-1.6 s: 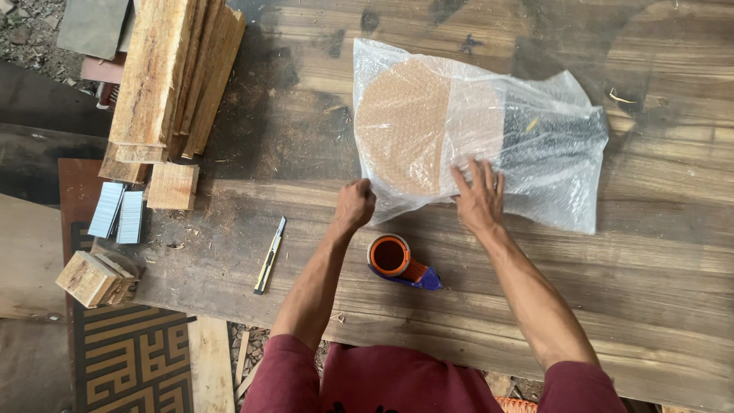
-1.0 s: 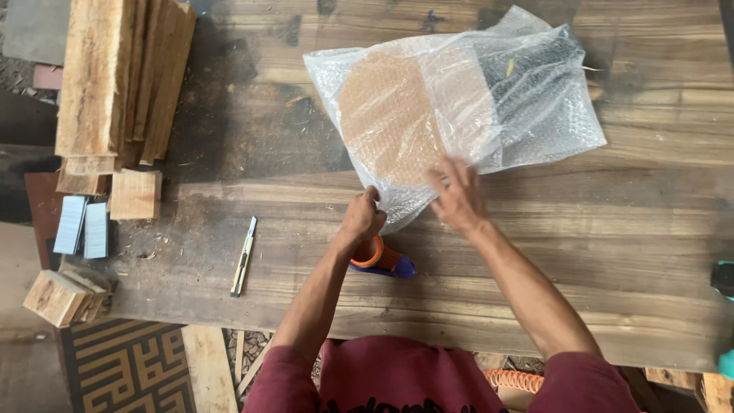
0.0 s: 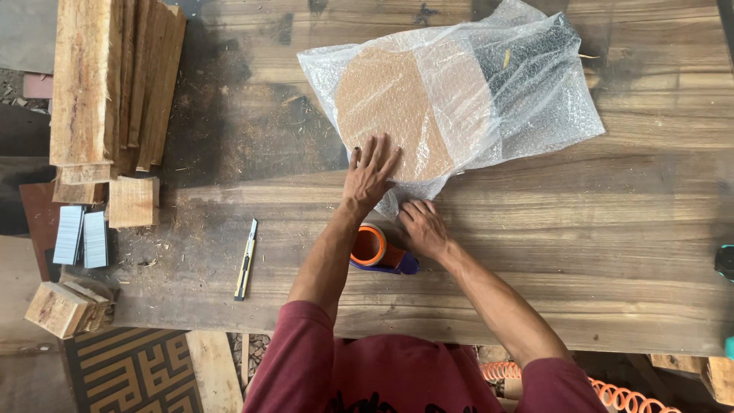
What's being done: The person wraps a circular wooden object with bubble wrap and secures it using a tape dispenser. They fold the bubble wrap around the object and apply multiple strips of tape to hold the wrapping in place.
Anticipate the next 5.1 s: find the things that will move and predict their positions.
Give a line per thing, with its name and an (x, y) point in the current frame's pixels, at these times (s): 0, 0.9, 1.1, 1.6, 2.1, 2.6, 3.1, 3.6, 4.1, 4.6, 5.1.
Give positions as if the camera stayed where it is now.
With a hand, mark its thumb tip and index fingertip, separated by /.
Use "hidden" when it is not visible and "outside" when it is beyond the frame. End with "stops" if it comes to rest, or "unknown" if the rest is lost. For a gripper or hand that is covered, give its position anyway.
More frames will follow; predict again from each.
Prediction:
orange and blue tape dispenser: (380, 252) (380, 252) (380, 252) (380, 252) (380, 252) (380, 252) (372, 247) (379, 243) (382, 242) (399, 237) (399, 234)
left hand: (394, 184)/(400, 149) (394, 190)/(399, 149) (395, 185)/(398, 149) (388, 183)/(394, 146) (371, 176)/(398, 151) (393, 182)/(401, 153) (400, 176)/(401, 153) stops
right hand: (396, 225)/(401, 217) (408, 211)/(404, 195) (405, 205)/(396, 196) (395, 208)/(394, 200) (400, 196)/(402, 193) (400, 173)/(406, 173) (363, 270)/(367, 241) (383, 266)/(380, 261) (374, 248)/(411, 241) (389, 234)/(408, 210) (397, 228)/(399, 220)

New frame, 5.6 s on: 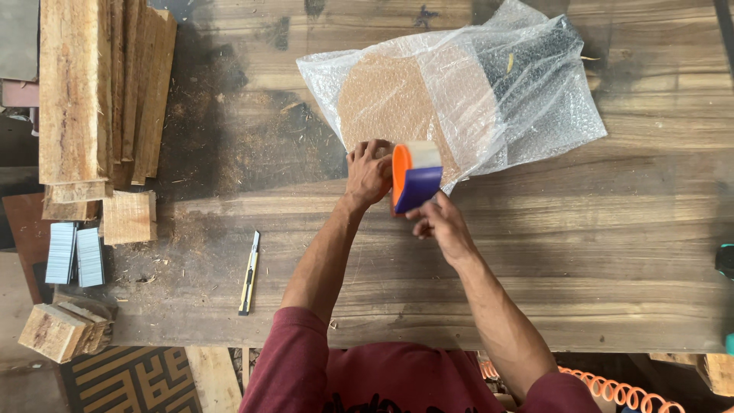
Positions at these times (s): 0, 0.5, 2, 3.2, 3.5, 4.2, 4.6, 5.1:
orange and blue tape dispenser: (415, 178) (412, 178) (419, 215) (446, 159) (430, 114) (424, 111) (427, 113) (451, 53)
left hand: (395, 172)/(392, 166) (398, 177)/(403, 152) (401, 197)/(410, 157) (404, 188)/(412, 157) (416, 199)/(408, 154) (415, 179)/(400, 157) (435, 165)/(394, 123) (430, 171)/(395, 120)
right hand: (442, 195)/(425, 190) (398, 199)/(412, 183) (410, 246)/(418, 231) (438, 184)/(448, 153) (422, 108)/(431, 99) (411, 83)/(424, 89) (417, 81)/(428, 90) (448, 8)/(460, 17)

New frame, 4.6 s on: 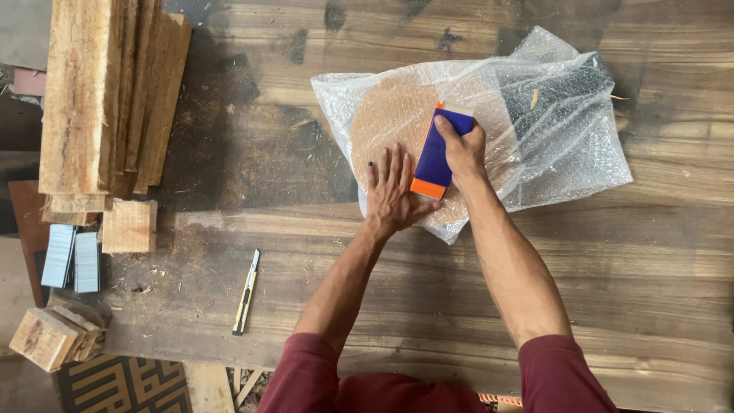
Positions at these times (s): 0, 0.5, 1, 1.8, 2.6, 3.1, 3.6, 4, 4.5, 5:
round wooden object in bubble wrap: (464, 138) (465, 136) (463, 135) (464, 135) (468, 139) (465, 146) (466, 141) (466, 140) (437, 138) (429, 144)
orange and blue tape dispenser: (442, 150) (473, 90) (465, 82) (481, 76) (502, 241) (449, 266) (463, 286) stops
left hand: (446, 206)/(407, 155) (440, 209)/(408, 152) (440, 146)/(429, 140) (436, 151)/(434, 142) (461, 205)/(442, 165) (413, 229)/(398, 199) (374, 151)/(340, 147) (380, 148)/(358, 145) (376, 203)/(355, 205) (361, 187)/(342, 199)
right hand: (434, 117)/(445, 126) (473, 47)/(485, 54) (454, 59)/(471, 51) (440, 85)/(474, 76) (458, 240)/(478, 229) (425, 273)/(444, 259) (431, 226)/(482, 191) (423, 220)/(468, 186) (434, 224)/(468, 174) (434, 222)/(490, 187)

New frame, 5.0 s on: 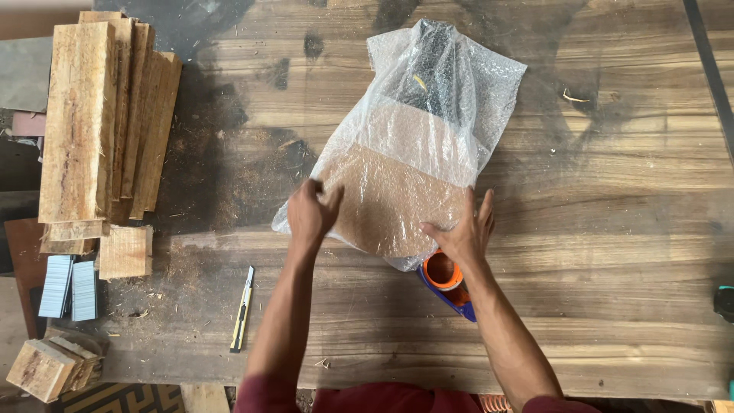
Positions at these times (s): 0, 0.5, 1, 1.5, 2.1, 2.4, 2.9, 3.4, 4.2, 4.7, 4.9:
round wooden object in bubble wrap: (408, 149) (408, 151) (370, 157) (377, 156) (372, 157) (372, 158) (371, 158) (374, 158) (376, 159) (369, 166) (369, 166)
orange and blue tape dispenser: (446, 281) (446, 281) (446, 281) (446, 281) (446, 281) (446, 281) (446, 281) (446, 281) (454, 276) (410, 300) (398, 291)
left hand: (348, 194)/(331, 208) (352, 184)/(322, 161) (363, 229)/(326, 215) (357, 234)/(344, 241) (362, 279)/(359, 282) (362, 261)/(351, 264) (364, 266)/(366, 270) (377, 254)/(370, 243) (384, 242)/(372, 234) (368, 306)/(385, 278) (370, 330)/(380, 295)
right hand: (418, 221)/(469, 186) (417, 228)/(456, 192) (421, 196)/(448, 145) (382, 311)/(371, 275) (366, 300)/(364, 256) (374, 293)/(366, 259) (378, 272)/(367, 253) (385, 243)/(384, 241) (434, 291)/(443, 278) (402, 273)/(412, 274) (389, 265)/(402, 269)

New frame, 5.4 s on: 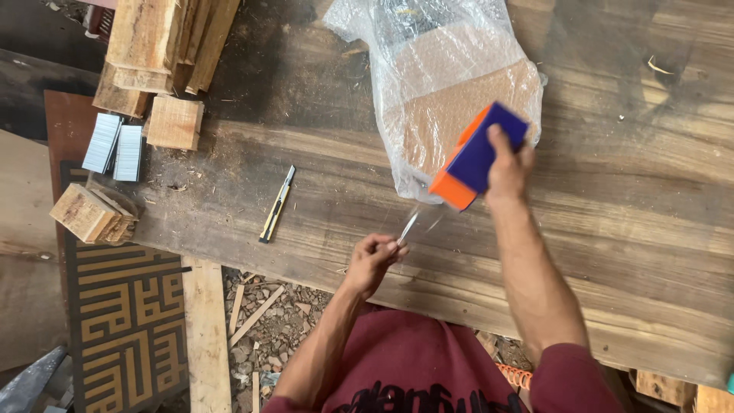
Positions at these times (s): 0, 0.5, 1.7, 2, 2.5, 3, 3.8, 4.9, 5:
round wooden object in bubble wrap: (443, 80) (443, 80) (439, 68) stops
orange and blue tape dispenser: (479, 155) (437, 166) (490, 89) (484, 84) (476, 81) (463, 73) (507, 43) (453, 227) (460, 229)
left hand: (397, 238)/(394, 231) (395, 206)/(390, 204) (415, 179)/(410, 185) (425, 167)/(423, 150) (438, 146)/(429, 143) (430, 145)/(427, 146) (438, 141)/(434, 138) (400, 104)/(381, 80) (398, 105)/(365, 86)
right hand: (482, 125)/(484, 134) (412, 181)/(443, 167) (476, 79)/(492, 87) (474, 67)/(489, 78) (463, 68)/(478, 78) (428, 80)/(460, 84) (462, 47)/(496, 58) (448, 214)/(463, 209) (471, 176)/(492, 185)

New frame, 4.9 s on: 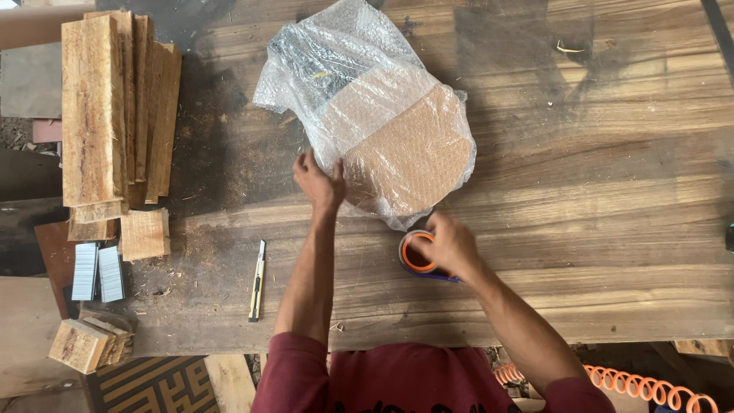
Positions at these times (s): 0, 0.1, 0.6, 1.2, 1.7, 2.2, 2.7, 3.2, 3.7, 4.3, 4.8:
round wooden object in bubble wrap: (369, 117) (369, 115) (376, 108) (395, 137) (392, 142) (392, 142) (392, 142) (392, 142) (392, 142) (390, 134) (392, 131)
orange and blue tape dispenser: (425, 257) (433, 256) (433, 256) (433, 256) (427, 254) (465, 232) (460, 213) (456, 174) (443, 174) (440, 143) (443, 140)
left hand: (340, 159)/(317, 144) (339, 160)/(305, 153) (351, 169)/(332, 168) (406, 209)/(386, 213) (391, 240)/(390, 238) (427, 284)/(437, 255) (437, 259)/(443, 257) (431, 274)/(434, 272) (409, 231)/(410, 228) (417, 222)/(416, 223) (416, 191)/(415, 194)
right hand: (411, 251)/(425, 240) (417, 212)/(443, 211) (431, 192)/(470, 169) (480, 189)/(503, 148) (425, 274)/(424, 265) (442, 231)/(446, 225) (451, 197)/(462, 197) (435, 161)/(446, 159) (428, 187)/(444, 171) (423, 151)/(440, 148) (428, 140)/(444, 140)

